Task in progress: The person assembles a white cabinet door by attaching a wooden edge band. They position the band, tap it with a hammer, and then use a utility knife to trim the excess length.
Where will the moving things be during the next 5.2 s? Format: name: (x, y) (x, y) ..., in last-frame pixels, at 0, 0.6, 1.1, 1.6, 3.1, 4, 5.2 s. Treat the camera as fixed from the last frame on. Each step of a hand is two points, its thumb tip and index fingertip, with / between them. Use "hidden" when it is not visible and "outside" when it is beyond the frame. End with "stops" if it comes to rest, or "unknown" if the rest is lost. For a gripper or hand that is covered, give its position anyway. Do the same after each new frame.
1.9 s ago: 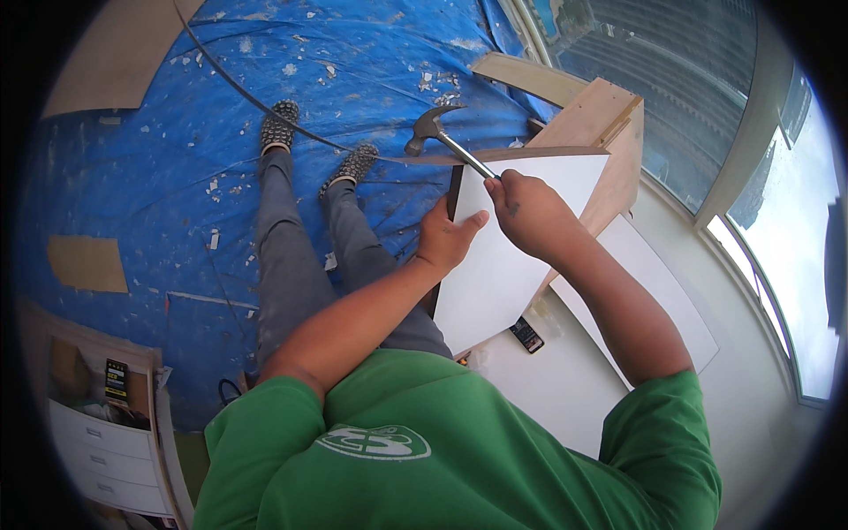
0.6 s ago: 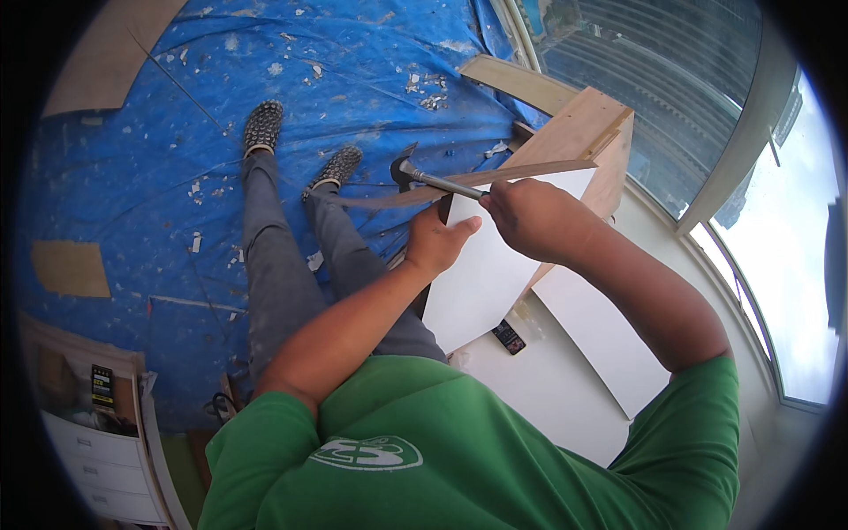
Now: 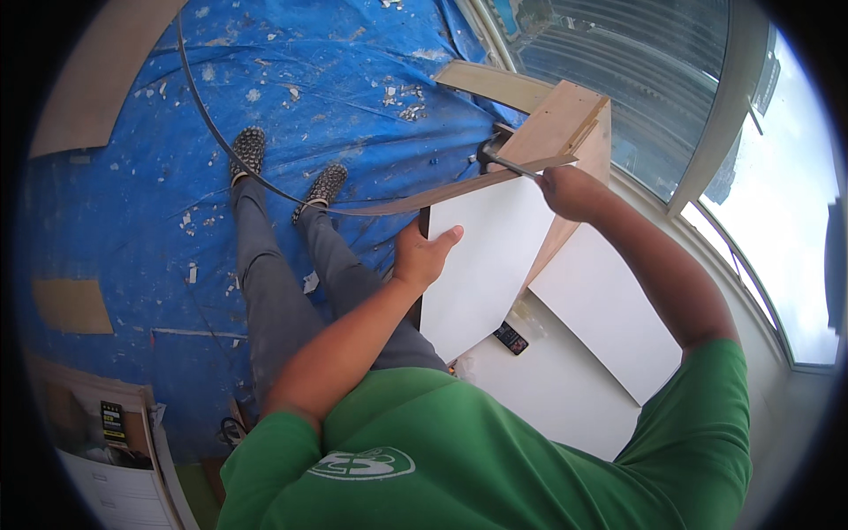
white cabinet door panel: (484, 258) (477, 261) (477, 268) (479, 272) (484, 270) (485, 275) (487, 292)
wooden edge band strip: (398, 207) (409, 208) (402, 212) (410, 216) (399, 267) (400, 277) (370, 311)
claw hammer with teal handle: (514, 167) (521, 168) (472, 184) (454, 200) (592, 169) (579, 166) (520, 206)
left hand: (458, 228)/(450, 215) (455, 235)/(445, 224) (455, 238)/(445, 225) (454, 242)/(446, 223) (442, 288)/(441, 277) (442, 293)/(442, 282) (455, 299)/(450, 290)
right hand: (535, 180)/(544, 190) (538, 186)/(541, 193) (504, 201)/(516, 211) (488, 213)/(511, 228) (606, 178)/(615, 192) (594, 169)/(605, 183) (547, 214)/(565, 232)

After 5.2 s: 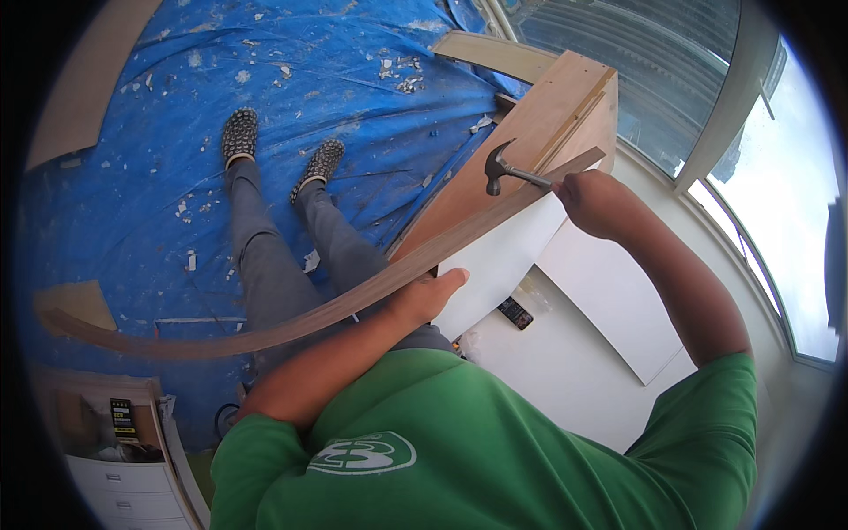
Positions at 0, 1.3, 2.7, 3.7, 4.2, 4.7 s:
white cabinet door panel: (493, 265) (495, 257) (469, 217) (455, 238) (444, 222) (448, 224)
wooden edge band strip: (371, 291) (376, 295) (366, 179) (382, 183) (387, 164) (401, 200)
claw hammer with teal handle: (527, 176) (533, 179) (475, 353) (374, 380) (355, 364) (369, 370)
left hand: (460, 274)/(455, 265) (453, 279)/(448, 266) (435, 176)/(424, 159) (382, 252)/(362, 235) (396, 185)/(346, 180) (415, 193)/(389, 191)
right hand: (556, 185)/(575, 205) (555, 192)/(568, 205) (468, 357)/(453, 367) (357, 381)/(355, 388) (344, 355)/(332, 359) (373, 352)/(356, 355)

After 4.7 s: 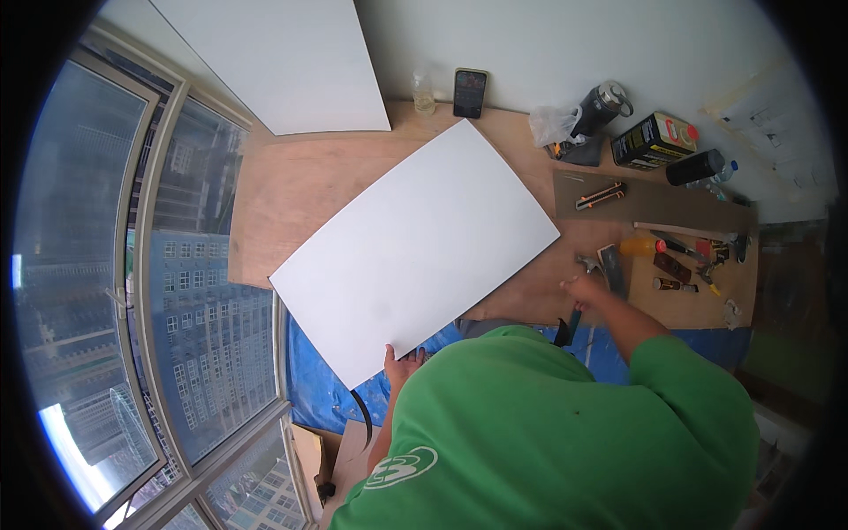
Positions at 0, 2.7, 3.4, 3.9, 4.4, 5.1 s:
white cabinet door panel: (413, 249) (294, 62) (356, 65) (347, 84) (360, 83) (359, 59)
wooden edge band strip: (364, 413) (796, 232) (483, 484) (336, 501) (394, 494) (456, 315)
left hand: (383, 345)/(397, 341) (50, 282)/(65, 219) (149, 191)/(164, 171) (165, 184)/(179, 170) (169, 178)/(187, 156) (104, 138)/(124, 119)

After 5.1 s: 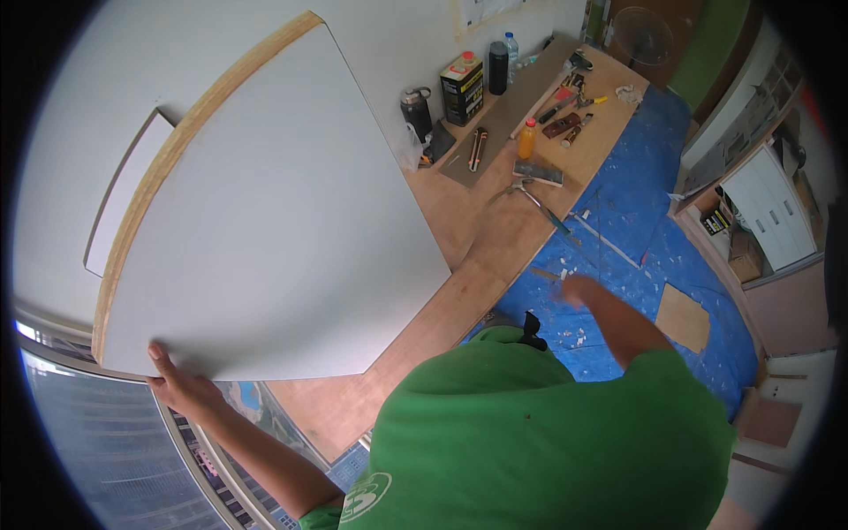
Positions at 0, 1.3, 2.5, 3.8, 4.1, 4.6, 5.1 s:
white cabinet door panel: (272, 225) (303, 382) (289, 357) (271, 377) (278, 377) (277, 368) (272, 376)
wooden edge band strip: (461, 260) (485, 215) (450, 247) (450, 263) (452, 261) stops
left hand: (149, 346)/(152, 344) (151, 480)/(133, 447) (175, 491)/(161, 461) (161, 500)/(149, 466) (166, 504)/(152, 471) (186, 512)/(168, 484) (186, 510)/(173, 488)
right hand: (559, 300)/(566, 301) (501, 180)/(493, 183) (520, 236)/(519, 238) (560, 228)/(559, 230) stops

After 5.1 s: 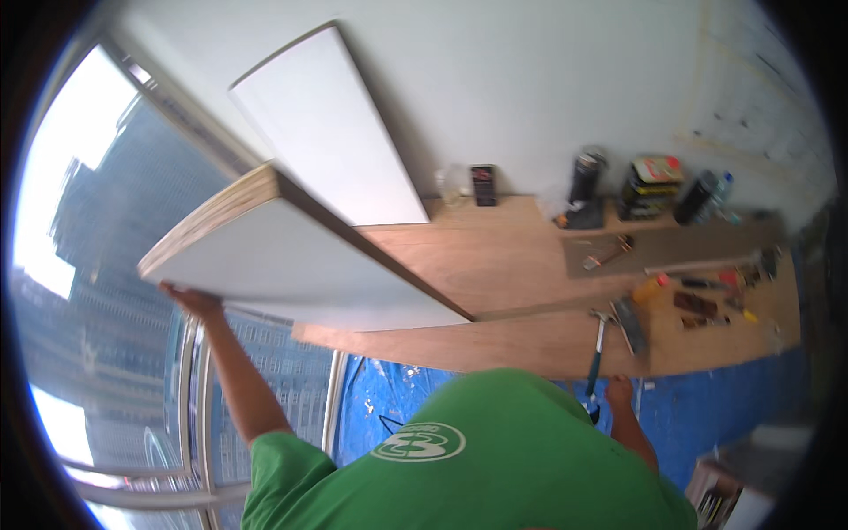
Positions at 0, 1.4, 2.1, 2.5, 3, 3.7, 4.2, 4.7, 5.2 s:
white cabinet door panel: (292, 265) (298, 256) (297, 267) (291, 306) (288, 313) (295, 315) (301, 316) (282, 319) (274, 327)
wooden edge band strip: (490, 315) (495, 320) (497, 315) (479, 321) (473, 325) (473, 324) (472, 324) (471, 327) (478, 324)
left hand: (162, 285)/(170, 265) (161, 279)/(178, 262) (157, 269)/(172, 255) (148, 267)/(157, 258) (142, 273)/(147, 260) unknown
right hand: (610, 376)/(608, 379) (578, 423)/(578, 430) (604, 403)/(602, 408) (660, 359)/(657, 363) (639, 358)/(637, 361) (679, 352)/(676, 363) (673, 362)/(670, 371) (626, 343)/(627, 350) (607, 261)/(599, 252)

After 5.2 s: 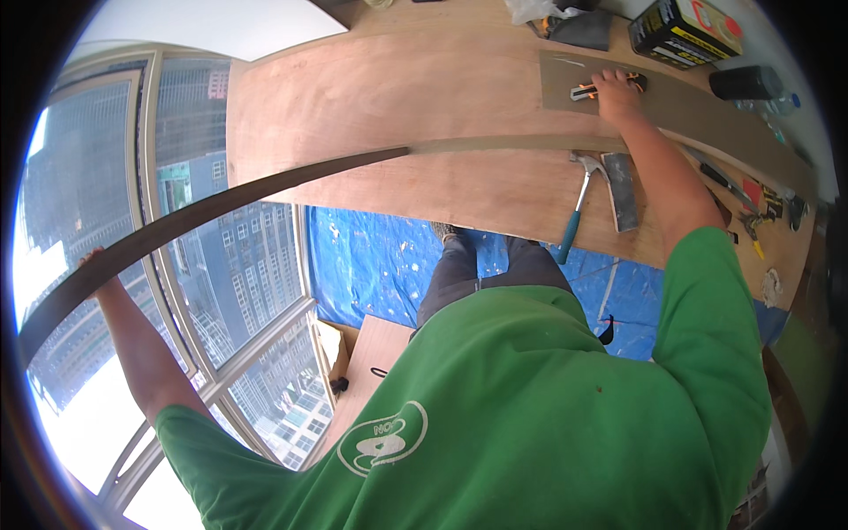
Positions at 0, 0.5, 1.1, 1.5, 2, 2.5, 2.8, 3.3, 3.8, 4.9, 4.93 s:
white cabinet door panel: (192, 219) (184, 193) (181, 168) (170, 164) (166, 155) (167, 138) (166, 130) (164, 123) (164, 112) (201, 130) (202, 131)
wooden edge band strip: (427, 146) (424, 147) (331, 211) (331, 216) (367, 203) (390, 190) (396, 187) (411, 180) (427, 166) (412, 169) (412, 169)
orange and black utility knife: (607, 87) (582, 67) (457, 250) (431, 251) (427, 220) (422, 208) (431, 201) (434, 191) (419, 186) stops
left hand: (73, 268)/(75, 243) (63, 288)/(61, 246) (69, 281)/(70, 233) (72, 287)/(68, 234) (73, 303)/(67, 255) (73, 304)/(65, 261) (73, 306)/(64, 264) (71, 303)/(65, 259) (57, 281)/(59, 233) (61, 268)/(60, 225) (61, 271)/(61, 226)
right hand: (607, 95)/(598, 79) (590, 79)/(587, 54) (455, 247)/(458, 239) (423, 259)/(436, 234) (426, 226)/(428, 224) (425, 217)/(427, 225) (431, 215)/(433, 217) (430, 208)/(436, 209) (419, 195)/(424, 190) stops

